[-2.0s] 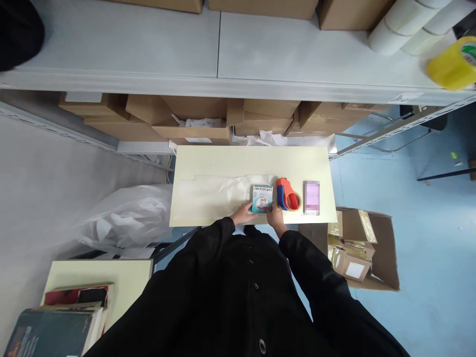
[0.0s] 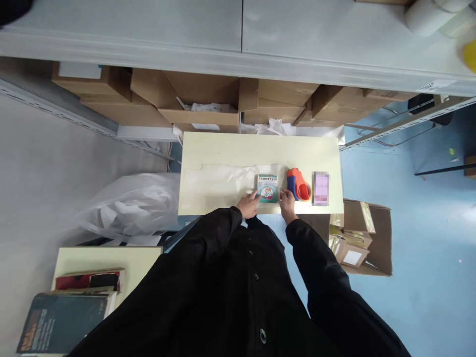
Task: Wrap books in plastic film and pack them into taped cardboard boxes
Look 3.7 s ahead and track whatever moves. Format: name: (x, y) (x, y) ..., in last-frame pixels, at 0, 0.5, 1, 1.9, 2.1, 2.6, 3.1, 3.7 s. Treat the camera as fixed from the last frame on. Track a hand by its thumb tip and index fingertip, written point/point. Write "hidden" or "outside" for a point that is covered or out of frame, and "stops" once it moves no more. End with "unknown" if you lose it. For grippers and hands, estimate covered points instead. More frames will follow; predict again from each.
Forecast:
small teal and white book: (268, 188) (267, 189) (256, 182) (241, 184) (241, 183) (243, 187) (235, 188) (216, 186)
translucent plastic film sheet: (234, 181) (231, 181) (232, 180) (231, 180) (231, 179) (234, 182) (231, 182) (216, 183)
left hand: (256, 212)/(263, 198) (256, 212)/(262, 198) (266, 201)/(267, 191) (232, 188)/(235, 195) (240, 199)/(239, 191) (241, 199)/(239, 191) (234, 197)/(234, 193) unknown
right hand: (281, 191)/(281, 190) (271, 193)/(275, 191) (261, 194)/(265, 188) (237, 204)/(235, 193) (238, 203)/(234, 194) (251, 198)/(252, 192) (243, 195)/(246, 191) (211, 201)/(217, 196)

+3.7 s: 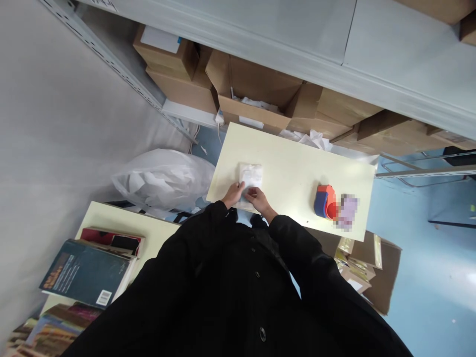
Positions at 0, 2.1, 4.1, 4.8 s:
small teal and white book: (251, 182) (237, 182) hidden (235, 140)
translucent plastic film sheet: (251, 179) (238, 179) hidden (236, 138)
right hand: (245, 195)/(248, 191) (243, 193)/(244, 189) (244, 161)/(247, 153) (273, 209)/(272, 205)

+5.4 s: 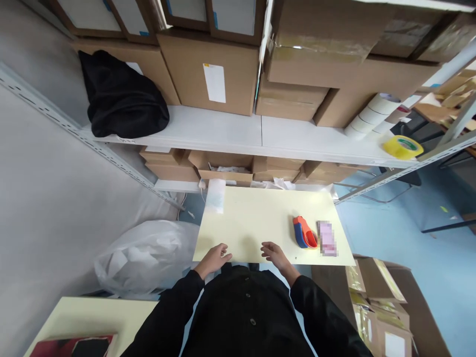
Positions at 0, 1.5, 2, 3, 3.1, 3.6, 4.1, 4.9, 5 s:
left hand: (230, 255)/(228, 250) outside outside outside outside unknown
right hand: (261, 248)/(261, 246) (208, 298)/(208, 289) outside outside outside unknown

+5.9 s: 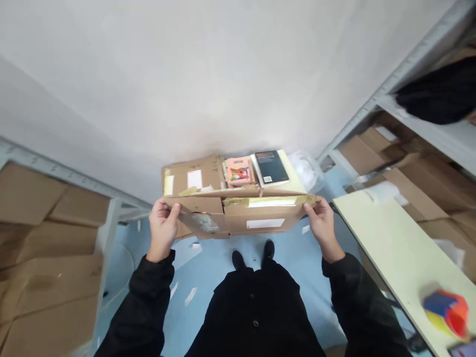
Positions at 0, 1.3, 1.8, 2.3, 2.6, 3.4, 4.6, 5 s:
cardboard box with white labels: (239, 213) outside outside outside outside outside outside outside
left hand: (178, 204)/(173, 201) (425, 199)/(426, 193) (433, 192)/(439, 191) (451, 207)/(448, 194) (432, 210)/(439, 196) (418, 209)/(430, 205) (415, 222)/(413, 217) (405, 221)/(406, 209)
right hand: (304, 204)/(307, 202) outside outside outside outside outside outside outside

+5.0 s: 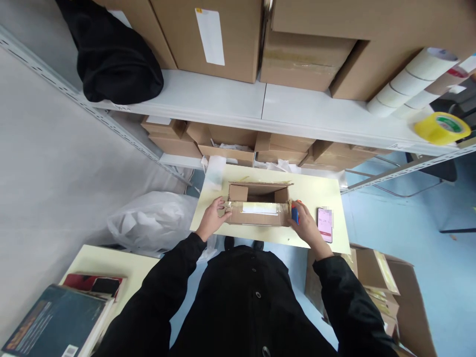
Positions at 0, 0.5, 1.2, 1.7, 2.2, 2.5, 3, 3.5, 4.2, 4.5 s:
orange and blue tape dispenser: (297, 212) (297, 212) (297, 212) (297, 212) (299, 214) (300, 212) (312, 185) (261, 193) (263, 192) (258, 193)
left hand: (229, 213)/(224, 197) (231, 214)/(221, 198) (237, 215)/(234, 196) (244, 217)/(247, 199) (245, 218)/(246, 199) (245, 219)/(244, 199) (245, 220)/(245, 202) (243, 220)/(241, 200) (228, 200)/(217, 189) (228, 198)/(225, 192)
right hand: (290, 218)/(292, 201) (285, 201)/(289, 180) (284, 213)/(283, 199) (299, 208)/(299, 197) (293, 224)/(299, 224) (298, 222)/(302, 223) (322, 191)/(324, 202) (266, 184)/(274, 194) (267, 186)/(274, 195) (260, 186)/(269, 194)

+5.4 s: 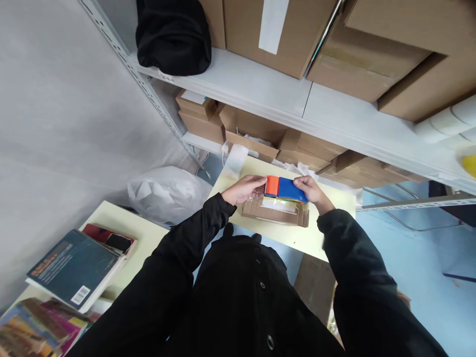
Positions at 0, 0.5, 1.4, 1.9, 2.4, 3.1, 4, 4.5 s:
cardboard box with white labels: (275, 207) (275, 207) (275, 207) (275, 207) (273, 205) (278, 206) (281, 203) (283, 201)
orange and blue tape dispenser: (286, 188) (289, 184) (294, 193) (290, 194) (289, 194) (290, 193) (333, 207) (333, 216)
left hand: (269, 180)/(271, 184) (268, 183)/(267, 175) (238, 187)/(232, 175) (242, 192)/(236, 185) (247, 194)/(241, 189) (262, 224)/(259, 184) unknown
right hand: (293, 183)/(299, 192) (299, 178)/(303, 189) (298, 186)/(305, 196) (293, 188)/(303, 197) (292, 188)/(302, 197) (292, 187)/(300, 197) (334, 203)/(347, 211) (331, 211)/(340, 217)

